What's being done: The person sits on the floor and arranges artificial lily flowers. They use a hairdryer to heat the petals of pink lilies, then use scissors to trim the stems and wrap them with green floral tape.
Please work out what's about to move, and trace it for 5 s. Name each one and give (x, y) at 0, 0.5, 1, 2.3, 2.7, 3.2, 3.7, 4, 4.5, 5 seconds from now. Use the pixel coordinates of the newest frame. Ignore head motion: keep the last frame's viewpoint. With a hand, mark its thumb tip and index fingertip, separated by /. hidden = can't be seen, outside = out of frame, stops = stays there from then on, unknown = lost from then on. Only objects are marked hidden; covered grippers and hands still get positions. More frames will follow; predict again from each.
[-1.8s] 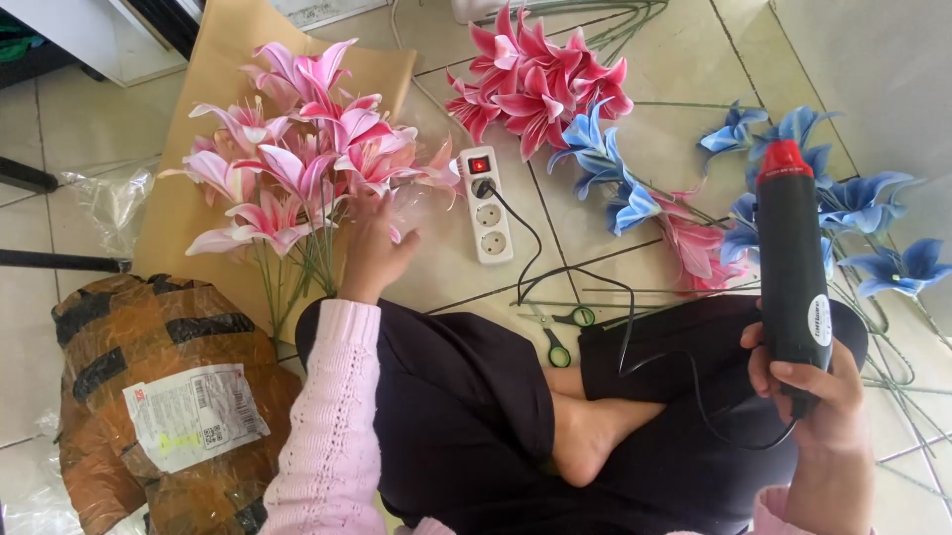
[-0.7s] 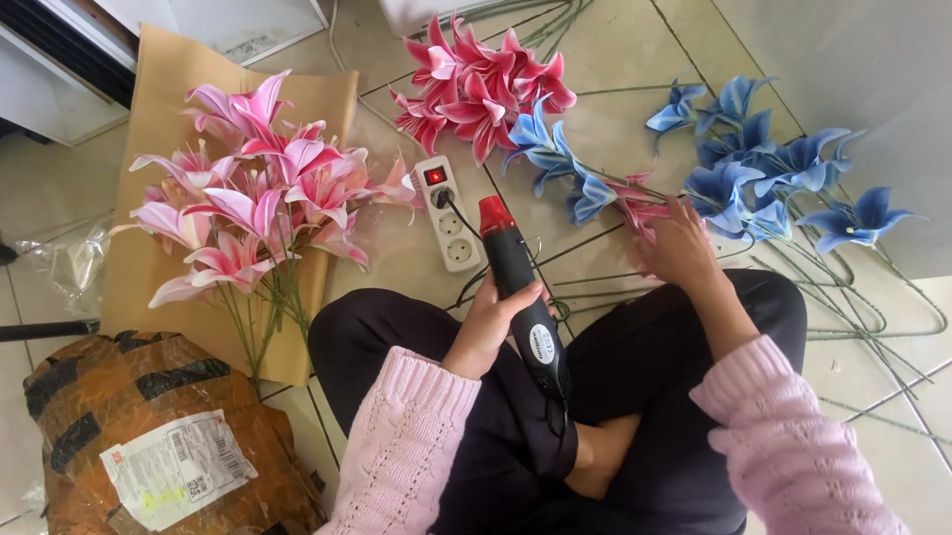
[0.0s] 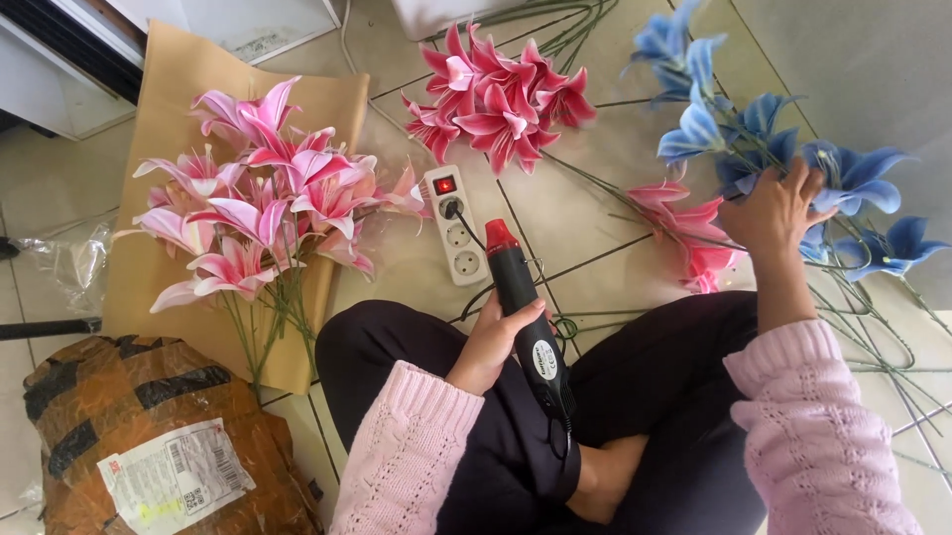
black heat gun with red nozzle: (525, 312) (520, 310) (521, 308) (563, 292) (565, 315) stops
light pink lily stem: (684, 233) (684, 233) (692, 244) (635, 186) (459, 231) (451, 254) (475, 225) (526, 192) (453, 217) (402, 268)
blue lily stem: (689, 104) (626, 103) stops
left hand: (548, 301)/(534, 292) (549, 299)/(534, 295) (547, 297)/(534, 295) (614, 300)/(561, 259) (545, 233)/(549, 244) (495, 218)/(501, 212) (506, 219)/(501, 190) (571, 331)/(607, 230) (656, 361)/(651, 358) (626, 344)/(623, 358)
right hand: (729, 209)/(769, 176) (598, 204)/(591, 167) (588, 241)/(588, 235) (747, 284)/(750, 289) (608, 362)/(593, 341) (722, 414)/(692, 408) (629, 419)/(648, 417) (629, 358)/(624, 357) (677, 357)/(661, 356) (658, 343)/(641, 357)

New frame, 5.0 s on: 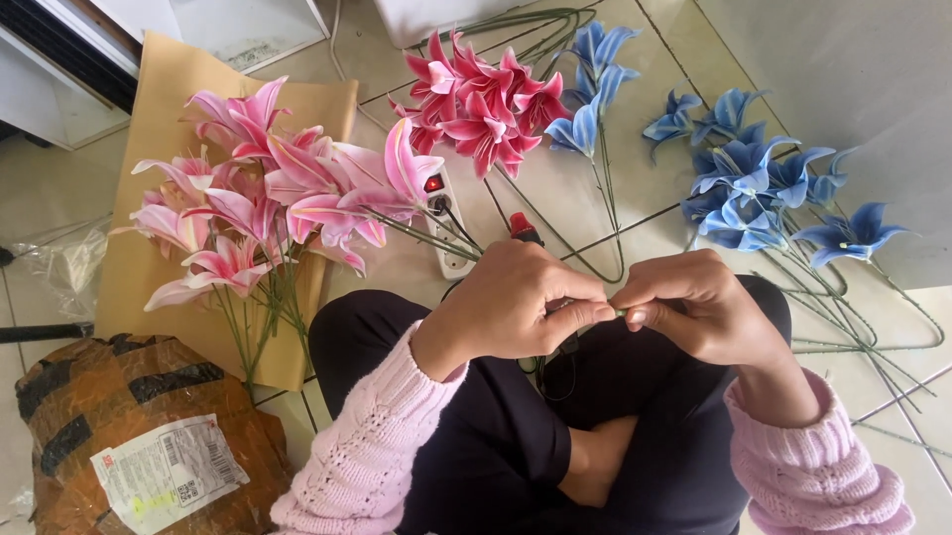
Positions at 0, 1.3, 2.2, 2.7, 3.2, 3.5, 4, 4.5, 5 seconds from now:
light pink lily stem: (384, 196) (308, 271) (402, 261) (403, 245) (388, 245) (387, 254) (394, 261) (393, 253) (439, 277)
left hand: (598, 307)/(596, 321) (586, 260)/(600, 260) (570, 286)/(561, 287) (572, 264)/(569, 264) (584, 266)/(584, 279) (595, 278)/(594, 286) (611, 284)/(609, 295) (607, 274)/(605, 283) (573, 289)/(565, 287)
right hand: (628, 307)/(614, 322) (635, 265)/(627, 257) (580, 282)/(597, 281) (593, 268)/(592, 266) (607, 268)/(600, 276) (623, 278)/(617, 286) (642, 294)/(636, 294) (644, 282)/(650, 283) (591, 274)/(601, 272)

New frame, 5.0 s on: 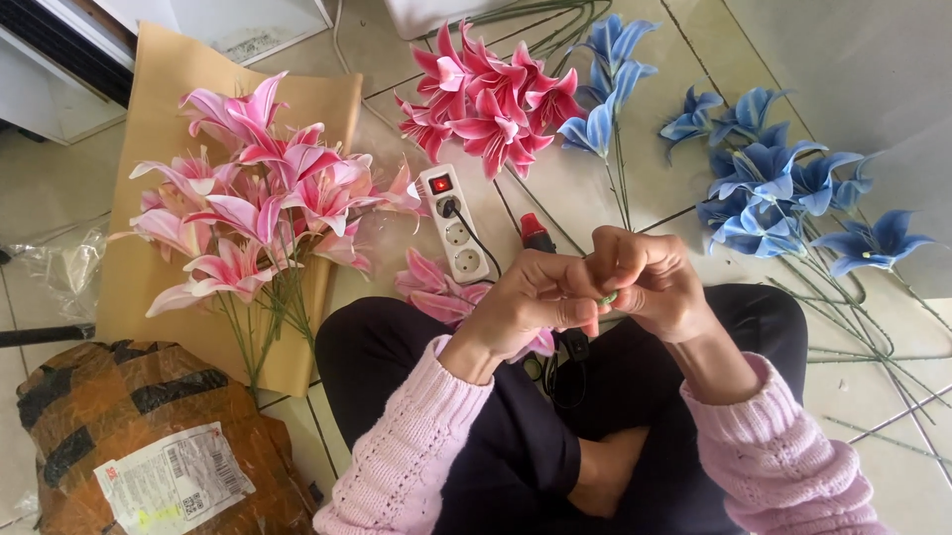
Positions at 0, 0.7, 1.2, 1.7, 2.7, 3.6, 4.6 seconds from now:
light pink lily stem: (454, 297) (324, 220) (293, 285) (311, 285) (371, 266) (372, 275) (367, 275)
black and green scissors: (536, 372) (536, 372) (536, 372) (536, 372) (536, 372) (521, 334) (527, 358)
left hand: (593, 316)/(584, 312) (746, 326)/(717, 329) (567, 295)/(564, 305) (566, 305)/(573, 306) (545, 237)/(541, 246) (553, 247)/(561, 248) (549, 249)/(556, 253)
right hand: (613, 299)/(623, 296) (755, 320)/(754, 328) (603, 299)/(600, 306) (620, 303)/(612, 293) (647, 240)/(635, 257) (533, 344)/(529, 312) (539, 371)/(530, 346)

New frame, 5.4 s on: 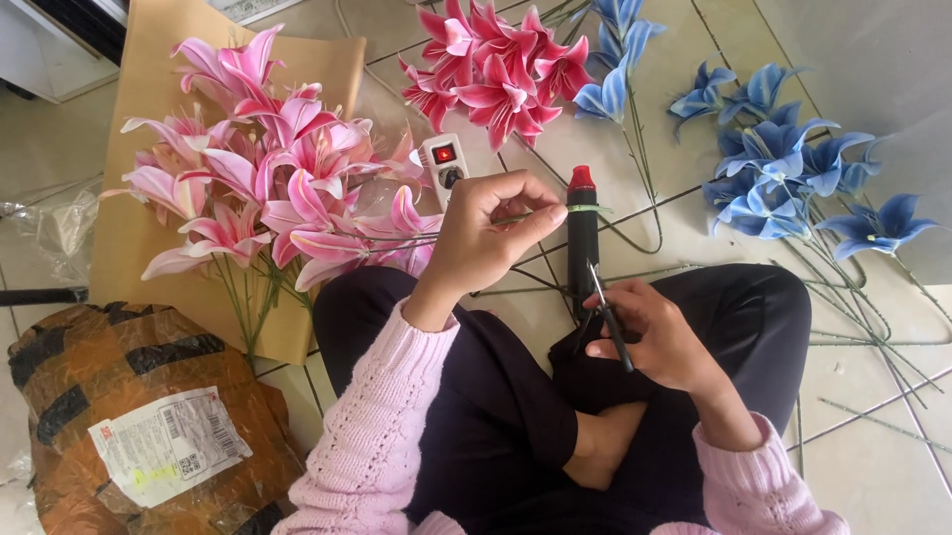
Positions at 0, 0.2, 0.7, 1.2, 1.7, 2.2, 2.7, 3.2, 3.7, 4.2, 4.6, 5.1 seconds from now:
light pink lily stem: (364, 241) (366, 237) (369, 235) (372, 239) (372, 239) (308, 196) (270, 358) (284, 373) (285, 373) (283, 374) (280, 371) (293, 395)
black and green scissors: (608, 317) (617, 318) (592, 297) (590, 291) (597, 286) (622, 241) (586, 279) (556, 280) (554, 278) stops
left hand: (559, 213)/(561, 217) (559, 214)/(561, 218) (567, 235)/(568, 243) (570, 230)/(570, 247) (577, 224)/(576, 239) outside (509, 181)/(506, 191) (509, 249)/(515, 260) (520, 251)/(521, 259) (523, 250)/(523, 258) (521, 248)/(521, 257) (531, 238)/(526, 248)
right hand: (584, 357)/(590, 307) (580, 354)/(602, 293) (548, 344)/(557, 281) (542, 319)/(563, 285) (545, 315)/(568, 273) (567, 271)/(595, 206) (542, 305)/(587, 235) (526, 299)/(557, 278) (522, 296)/(552, 275) (526, 298)/(552, 279) (527, 294)/(556, 277) (522, 290)/(544, 279)

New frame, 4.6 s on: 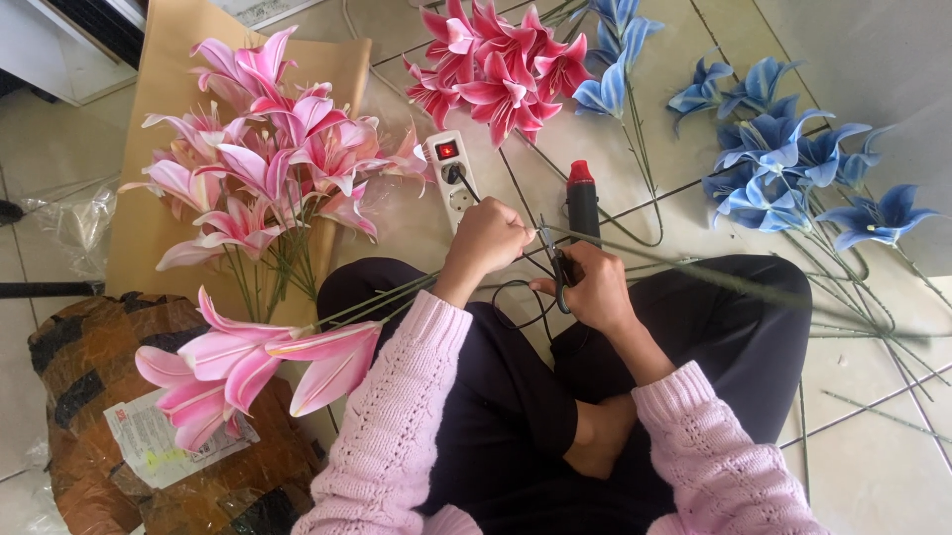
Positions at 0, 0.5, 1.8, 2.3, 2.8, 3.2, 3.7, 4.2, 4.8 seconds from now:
light pink lily stem: (290, 357) (303, 379) (285, 378) (267, 339) (341, 272) (344, 283) (342, 283) (319, 256) (261, 247)
black and green scissors: (558, 267) (552, 265) (517, 298) (545, 284) stops
left hand: (525, 239)/(525, 248) (534, 228)/(529, 239) (517, 199)/(511, 214) (475, 111)/(468, 131) (594, 185)/(588, 178) (591, 194)/(593, 199) (586, 202)/(586, 206) (591, 253)/(581, 272) (555, 254)/(546, 268)
right hand: (531, 284)/(560, 268) (526, 280)/(548, 270) (543, 300)/(543, 305) (701, 427)/(611, 317) (624, 200)/(623, 189) (611, 198)/(618, 207) (601, 205)/(614, 217) (609, 265)/(614, 272) (591, 266)/(591, 273)

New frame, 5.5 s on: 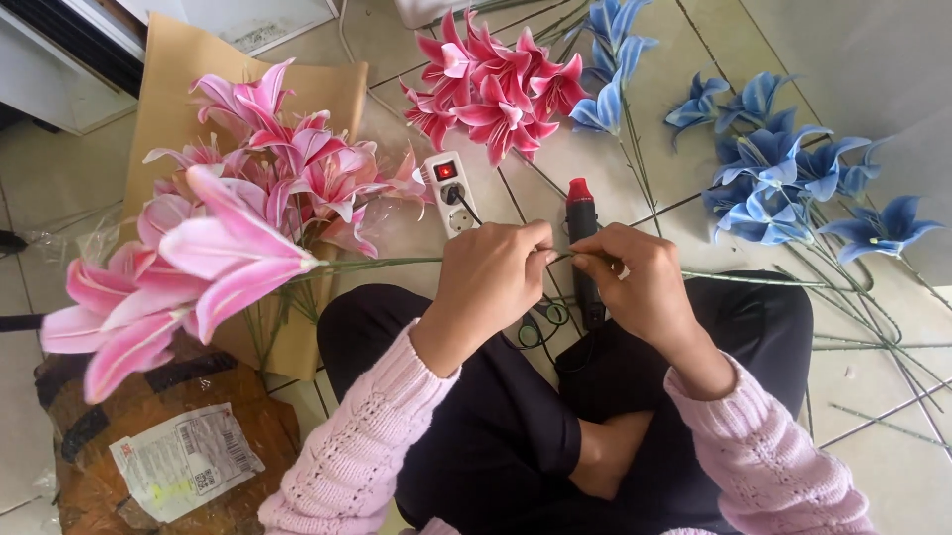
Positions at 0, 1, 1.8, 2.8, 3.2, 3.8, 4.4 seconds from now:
light pink lily stem: (245, 270) (250, 291) (415, 272) (285, 284) (256, 313) (265, 299) (344, 285)
left hand: (535, 252)/(538, 262) (547, 299)/(531, 322) (585, 438)/(582, 422) (574, 274)/(569, 297) (548, 295)/(556, 310) (558, 314)/(535, 341) (596, 376)/(578, 385)
right hand: (579, 256)/(573, 252) (575, 302)/(573, 306) (609, 414)/(615, 409) (618, 285)/(632, 297) (598, 296)/(606, 299) (591, 318)/(595, 324) (609, 381)/(614, 368)

